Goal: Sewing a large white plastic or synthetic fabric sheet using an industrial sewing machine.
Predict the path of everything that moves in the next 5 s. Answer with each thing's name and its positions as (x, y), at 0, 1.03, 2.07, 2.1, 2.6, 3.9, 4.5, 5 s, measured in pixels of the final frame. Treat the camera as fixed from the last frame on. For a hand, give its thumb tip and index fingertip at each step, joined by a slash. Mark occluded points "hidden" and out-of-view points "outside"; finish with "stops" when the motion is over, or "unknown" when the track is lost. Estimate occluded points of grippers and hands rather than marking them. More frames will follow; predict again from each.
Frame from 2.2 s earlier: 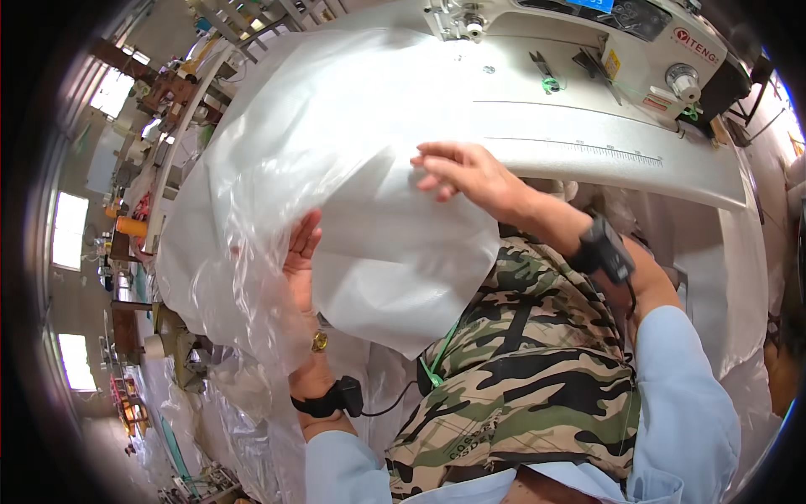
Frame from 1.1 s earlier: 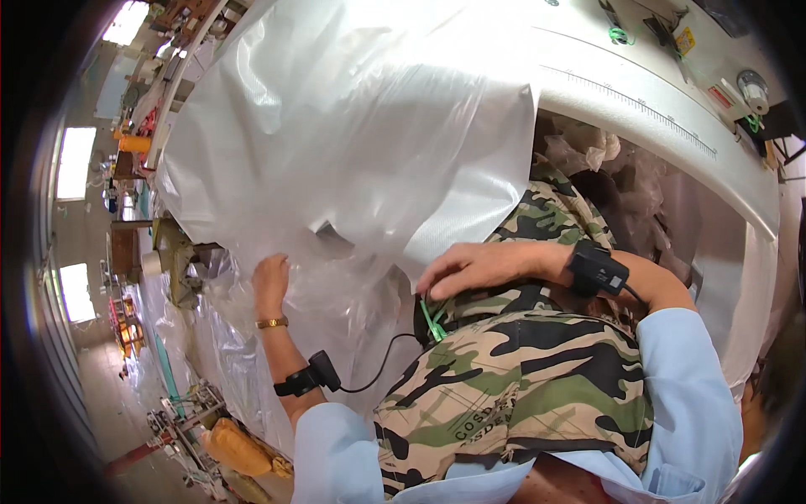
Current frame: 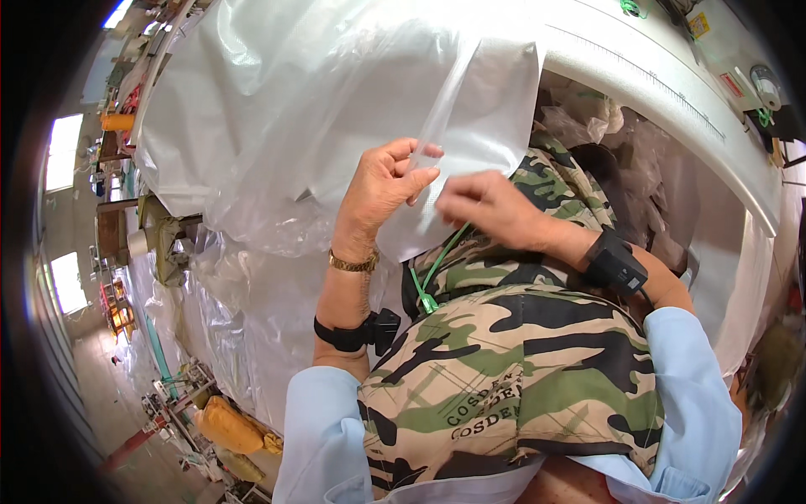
white woven plastic sheet: (346, 113) (346, 113) (338, 103) (337, 105) (321, 81) (336, 35) outside outside
clear plastic liner film: (334, 151) (355, 140) (331, 176) (331, 178) (319, 149) (370, 108) (380, 49) (392, 61)
left hand: (438, 172)/(437, 152) (388, 148)/(394, 154) (480, 187)/(484, 185) (480, 187)/(483, 185) (443, 183)/(440, 180) (481, 215)/(485, 182) (474, 99)/(483, 87) outside
right hand: (440, 220)/(432, 208) (440, 164)/(437, 172) (477, 242)/(479, 236) (476, 245)/(481, 239) (475, 138)/(475, 117) (515, 1)/outside (493, 26)/outside outside

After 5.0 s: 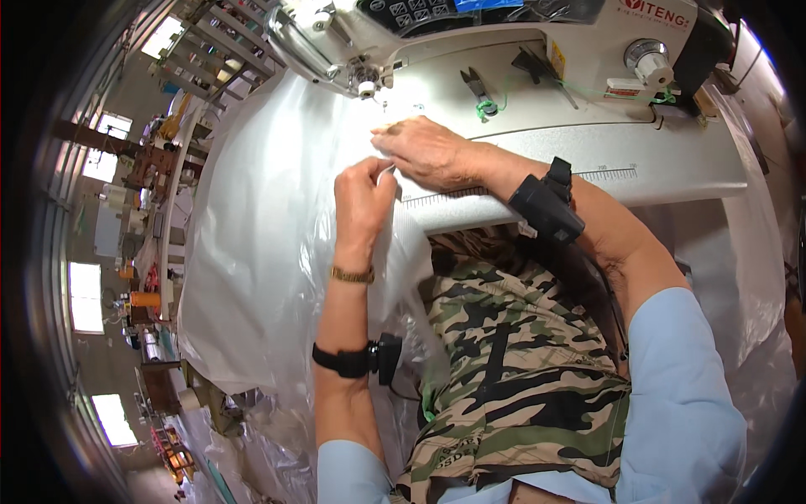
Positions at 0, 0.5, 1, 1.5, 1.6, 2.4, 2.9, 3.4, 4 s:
white woven plastic sheet: (283, 227) (299, 249) (316, 267) (340, 314) (341, 328) (328, 326) (328, 301) (324, 311) (324, 318)
clear plastic liner film: (334, 271) (340, 299) (344, 319) (350, 346) (344, 349) (352, 364) (342, 338) (354, 350) (338, 354)
left hand: (386, 172)/(388, 166) (395, 283)/(381, 254) (388, 317)/(364, 290) (396, 357)/(358, 325) (456, 394)/(425, 355) (467, 399)/(465, 402) (461, 395)/(463, 394) (437, 348)/(404, 331) (340, 386)/(318, 361)
right hand: (389, 158)/(383, 145) (394, 149)/(383, 117) (426, 284)/(423, 288) (451, 341)/(444, 337) (452, 348)/(442, 345) (458, 360)/(444, 362) (467, 367)/(449, 372) (471, 340)/(455, 362) (441, 351)/(442, 364)

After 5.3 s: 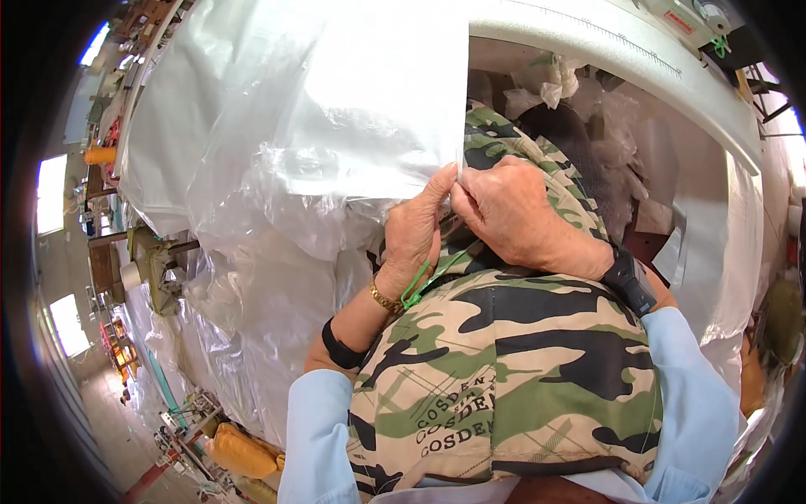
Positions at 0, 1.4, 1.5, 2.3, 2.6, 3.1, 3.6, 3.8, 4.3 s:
white woven plastic sheet: (315, 101) (316, 47) (316, 41) (300, 29) (289, 19) (259, 9) (245, 25) (250, 13) outside
clear plastic liner film: (321, 157) (329, 128) (329, 121) (325, 92) (321, 67) (287, 49) (295, 36) (288, 34) (295, 27)
left hand: (446, 175)/(440, 175) (431, 207)/(442, 188) (432, 205)/(442, 187) (420, 169)/(425, 169) (409, 121)/(413, 122) (427, 8)/(427, 12) outside outside outside
right hand: (456, 188)/(476, 198) (433, 157)/(446, 184) (433, 157)/(451, 183) outside (433, 5)/outside outside outside outside outside

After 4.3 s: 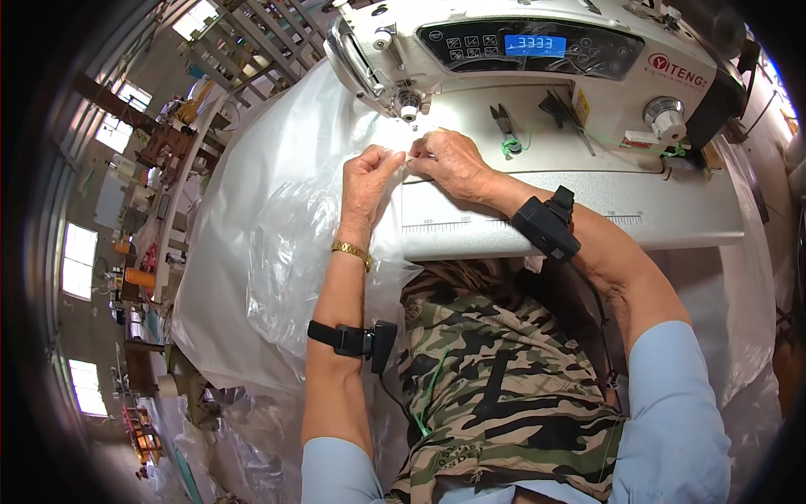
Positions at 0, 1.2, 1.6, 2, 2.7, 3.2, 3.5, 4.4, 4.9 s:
white woven plastic sheet: (277, 220) (262, 217) (271, 227) (270, 241) (261, 244) (262, 239) (260, 239) (258, 245) (261, 249)
clear plastic liner film: (309, 252) (304, 246) (307, 252) (307, 254) (298, 251) (295, 248) (291, 242) (299, 241) (299, 240)
left hand: (401, 154)/(400, 163) (399, 166)/(397, 161) (404, 158)/(395, 162) (411, 155)/(394, 155) (409, 160)/(407, 161) (408, 158)/(402, 164) (407, 155)/(402, 161) (410, 144)/(406, 148) (404, 145)/(406, 147)
right hand: (412, 165)/(416, 156) (417, 151)/(419, 154) (419, 152)/(426, 152) (424, 153)/(432, 150) (439, 159)/(438, 158) (439, 158)/(436, 156) (438, 155)/(436, 149) (449, 150)/(445, 146) (447, 148)/(445, 144)

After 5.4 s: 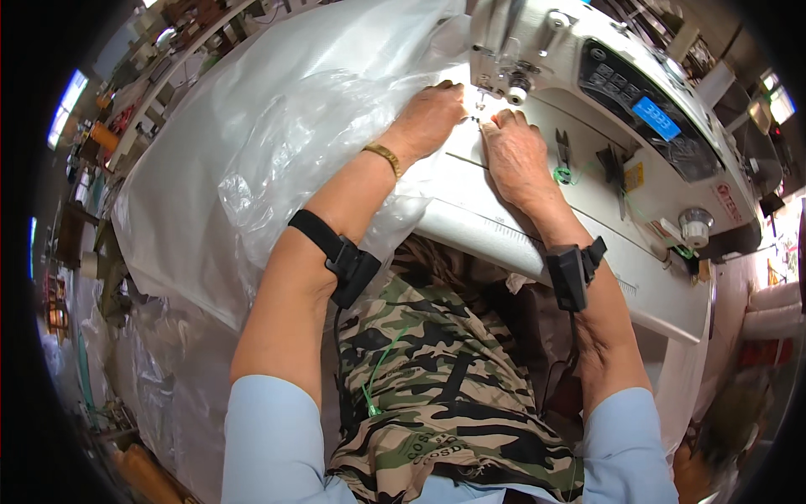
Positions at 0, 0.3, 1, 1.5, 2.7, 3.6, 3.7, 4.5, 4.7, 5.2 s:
white woven plastic sheet: (264, 145) (276, 136) (259, 238) (259, 238) (287, 141) (161, 200) (201, 170) (298, 318) (290, 356) (290, 356)
clear plastic liner film: (302, 157) (311, 155) (321, 212) (321, 212) (321, 212) (260, 247) (261, 222) (306, 267) (277, 293) (259, 294)
left hand: (459, 117)/(459, 117) (452, 116)/(454, 114) (524, 344)/(523, 327) (532, 356)/(530, 343) (237, 137)/(221, 120) unknown
right hand: (493, 140)/(490, 132) (485, 133)/(481, 128) (529, 132)/(520, 129) (534, 136)/(528, 136) (488, 188)/(494, 178) (327, 356)/(311, 324) (316, 409)/(287, 382) (414, 258)/(406, 264) (400, 256)/(396, 265) (368, 274)/(364, 275)

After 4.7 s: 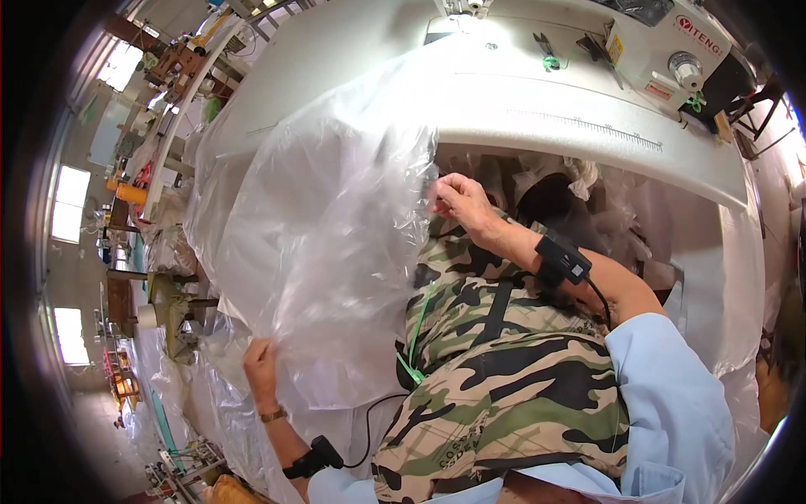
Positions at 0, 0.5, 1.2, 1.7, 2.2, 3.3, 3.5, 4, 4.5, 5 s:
white woven plastic sheet: (334, 208) (334, 208) (381, 202) (398, 189) (386, 207) (380, 232) (362, 233) (354, 200) (364, 216) (353, 219)
clear plastic liner film: (327, 239) (314, 261) (311, 225) (328, 216) (322, 241) (330, 253) (322, 254) (306, 233) (318, 249) (320, 249)
left hand: (275, 346)/(274, 343) (224, 412)/(220, 404) (410, 190)/(413, 164) (415, 203)/(395, 168) (328, 192)/(319, 186) (456, 265)/(455, 270) (427, 257)/(416, 274) (426, 276)/(426, 273) (446, 271)/(442, 266) (435, 280)/(432, 234)
right hand: (434, 183)/(434, 194) (408, 205)/(407, 211) (464, 257)/(450, 261) (473, 266)/(458, 263) (475, 264)/(460, 262) (466, 291)/(468, 282) (461, 273)/(450, 262) (410, 266)/(406, 260) (467, 104)/(452, 102) (459, 98)/(451, 98)

